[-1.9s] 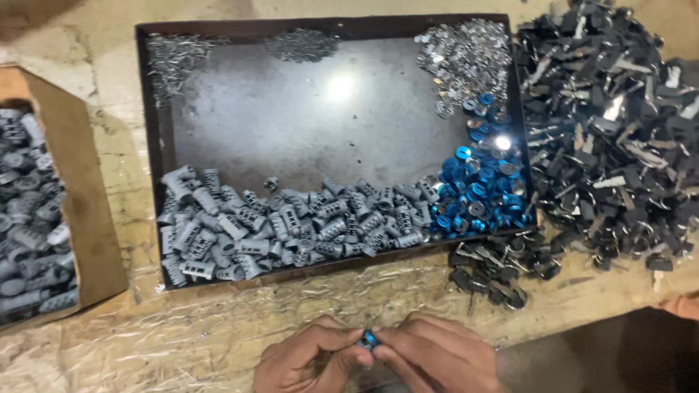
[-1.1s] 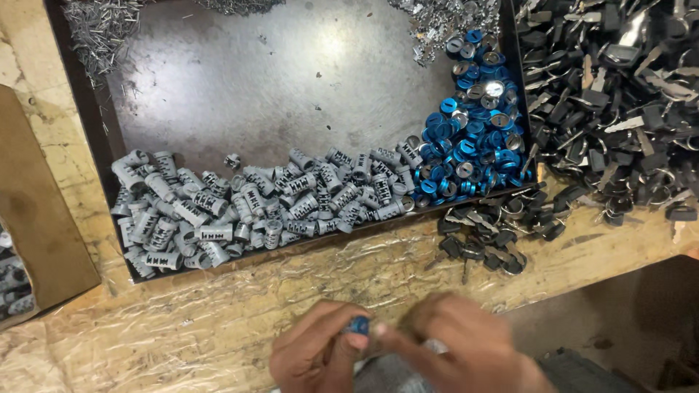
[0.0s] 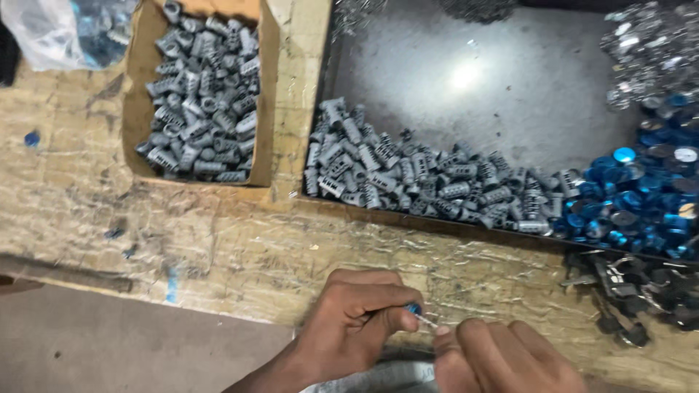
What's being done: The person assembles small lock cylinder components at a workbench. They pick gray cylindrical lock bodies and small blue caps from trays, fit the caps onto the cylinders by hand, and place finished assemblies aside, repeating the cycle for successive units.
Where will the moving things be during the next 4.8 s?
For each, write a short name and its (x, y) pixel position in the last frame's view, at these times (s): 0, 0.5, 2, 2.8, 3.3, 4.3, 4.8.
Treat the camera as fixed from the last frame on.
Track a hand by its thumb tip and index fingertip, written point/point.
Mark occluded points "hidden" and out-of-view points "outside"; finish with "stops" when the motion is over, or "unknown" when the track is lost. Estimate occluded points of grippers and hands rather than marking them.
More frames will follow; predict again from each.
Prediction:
gray lock cylinder with blue cap: (411, 311) (440, 289) hidden (454, 264) stops
black-headed keys on a ring: (435, 326) hidden (500, 258) (492, 267) (486, 263) stops
left hand: (413, 316)/(415, 306) (437, 293)/(448, 284) (503, 278)/(500, 278) (435, 264)/(438, 261) (422, 254)/(418, 254) (412, 247)/(411, 254) (410, 252)/(405, 260)
right hand: (450, 336)/(455, 342) (461, 312)/(457, 293) (642, 90)/(637, 89) (591, 132)/(596, 118) (505, 56)/(479, 47) (550, 82)/(548, 72) (542, 112)/(535, 97)

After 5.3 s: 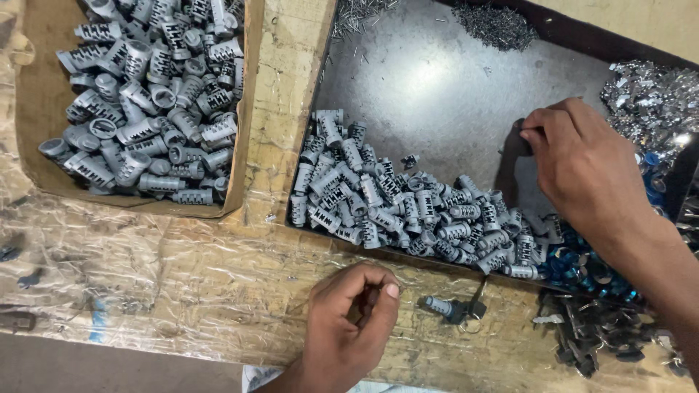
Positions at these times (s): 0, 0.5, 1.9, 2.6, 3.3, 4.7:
tiny metal shutter piece: hidden hidden (493, 355) (460, 309) hidden (459, 353)
left hand: (393, 287)/(390, 296) (394, 287)/(390, 293) (492, 367)/(480, 360) (438, 304)/(435, 301) (409, 272)/(407, 278) (447, 354)/(454, 357)
right hand: (530, 137)/(535, 127) (544, 143)/(541, 130) (499, 350)/(510, 338) (479, 300)/(491, 279) (386, 58)/(375, 48) (456, 356)/(470, 359)

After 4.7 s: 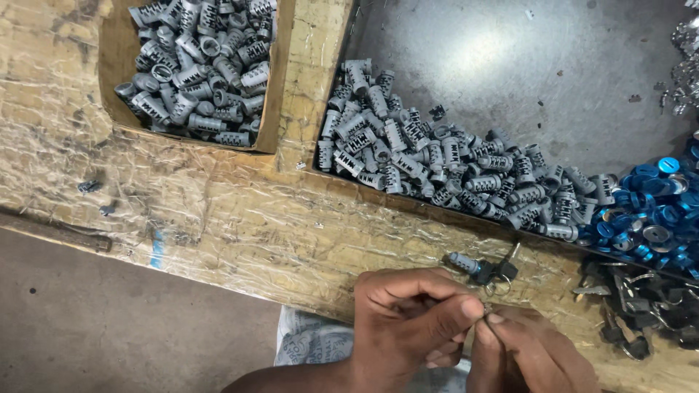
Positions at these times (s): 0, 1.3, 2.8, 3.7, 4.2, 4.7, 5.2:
gray lock cylinder: hidden (385, 73) (508, 323) (499, 315) (437, 309) (417, 270) (427, 283)
tiny metal shutter piece: (486, 311) hidden (504, 306) (506, 305) hidden hidden hidden
left hand: (470, 305)/(477, 309) (415, 250)/(413, 261) (493, 316)/(489, 324) (490, 314)/(484, 312) (467, 319)/(446, 304) (408, 267)/(411, 260) (420, 275)/(424, 274)
right hand: (484, 319)/(500, 323) (390, 72)/(403, 60) (524, 319)/(509, 296) (498, 331)/(508, 300) (451, 315)/(444, 306) (689, 170)/outside (669, 169)/(678, 151)

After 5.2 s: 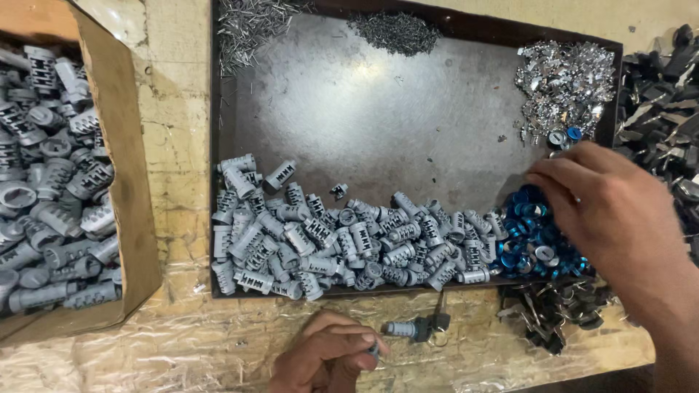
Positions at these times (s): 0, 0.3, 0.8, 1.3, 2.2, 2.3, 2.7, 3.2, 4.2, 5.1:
gray lock cylinder with blue cap: (402, 329) (402, 329) (402, 329) (402, 329) (402, 329) (402, 329) (431, 380) hidden hidden hidden
black-headed keys on a ring: (434, 325) (434, 325) (434, 325) (434, 325) (434, 325) (437, 319) (412, 339) (409, 375) hidden hidden
gray lock cylinder: (372, 348) (373, 346) (374, 339) (434, 361) (390, 378) (374, 351) (366, 350) hidden hidden hidden
small blue cap: hidden hidden (488, 176) (443, 352) (397, 375) (380, 347) (374, 347) (375, 388) hidden hidden
left hand: (364, 341)/(368, 339) (364, 340)/(367, 335) (368, 337)/(368, 332) (432, 362)/(424, 356) (402, 382)/(406, 359) (374, 357)/(380, 339) (375, 356)/(379, 335) (372, 391)/(369, 372) (352, 317)/(369, 334) (427, 340)/(426, 329)
right hand: (535, 188)/(537, 170) (544, 202)/(551, 185) (521, 172)/(511, 150) (456, 346)/(460, 335) (445, 350)/(449, 327) (438, 318)/(454, 297) (435, 328)/(434, 332) (411, 352)/(410, 352) (513, 139)/(515, 126) (471, 99)/(465, 81)

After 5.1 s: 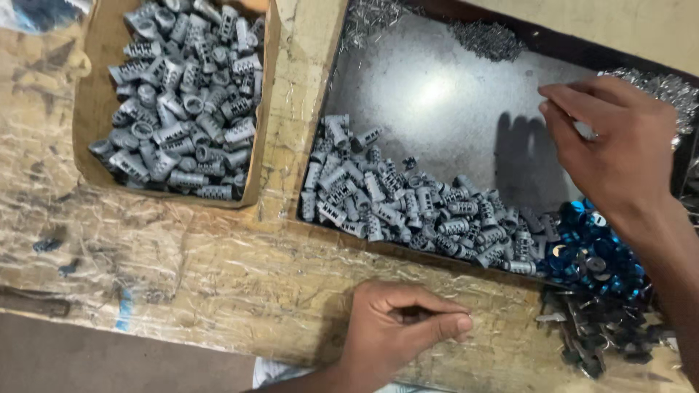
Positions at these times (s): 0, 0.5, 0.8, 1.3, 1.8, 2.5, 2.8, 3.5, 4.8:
tiny metal shutter piece: hidden hidden hidden (492, 326) (489, 331) (442, 310) hidden hidden (415, 305)
left hand: (464, 320)/(464, 310) (460, 321)/(458, 320) (446, 306)/(442, 313) (473, 324)/(475, 329) (480, 334)/(472, 342) (435, 309)/(432, 316) (437, 305)/(431, 311) (419, 309)/(426, 311) (403, 308)/(410, 308)
right hand: (547, 110)/(545, 93) (526, 93)/(525, 83) (528, 91)/(526, 83) (511, 326)/(495, 317) (506, 333)/(491, 330) (545, 199)/(542, 193) (397, 49)/(400, 40) (426, 328)/(447, 333) (419, 319)/(425, 296)

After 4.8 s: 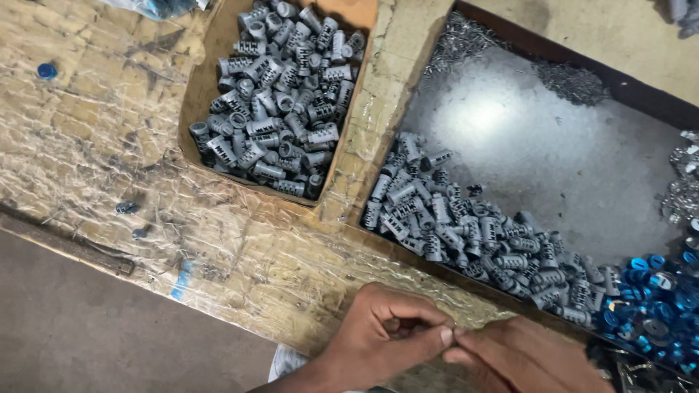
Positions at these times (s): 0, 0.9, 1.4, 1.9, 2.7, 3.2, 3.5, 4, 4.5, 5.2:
gray lock cylinder: (438, 159) (560, 322) (513, 354) (504, 372) (495, 369) outside (481, 371) (477, 377) (431, 353) (433, 339)
small blue cap: hidden hidden hidden hidden hidden hidden hidden hidden (655, 270) (612, 217)
tiny metal shutter piece: (454, 333) (457, 300) (490, 344) (497, 371) (511, 377) hidden hidden hidden hidden hidden
left hand: (444, 334)/(450, 335) (446, 302)/(454, 307) (478, 342)/(486, 345) (480, 367)/(481, 380) (503, 372)/(492, 386) (504, 390)/outside (489, 379)/(472, 380) outside/(485, 365) (434, 347)/(436, 340) (433, 330)/(435, 326)
right hand: (455, 348)/(466, 327) (532, 323)/(534, 300) (493, 361)/(514, 337) (505, 383)/(522, 354) (497, 382)/(507, 368) (485, 381)/(501, 363) (473, 386)/(483, 377) (475, 371)/(507, 363) (673, 274)/(686, 269) (612, 229)/(632, 226)

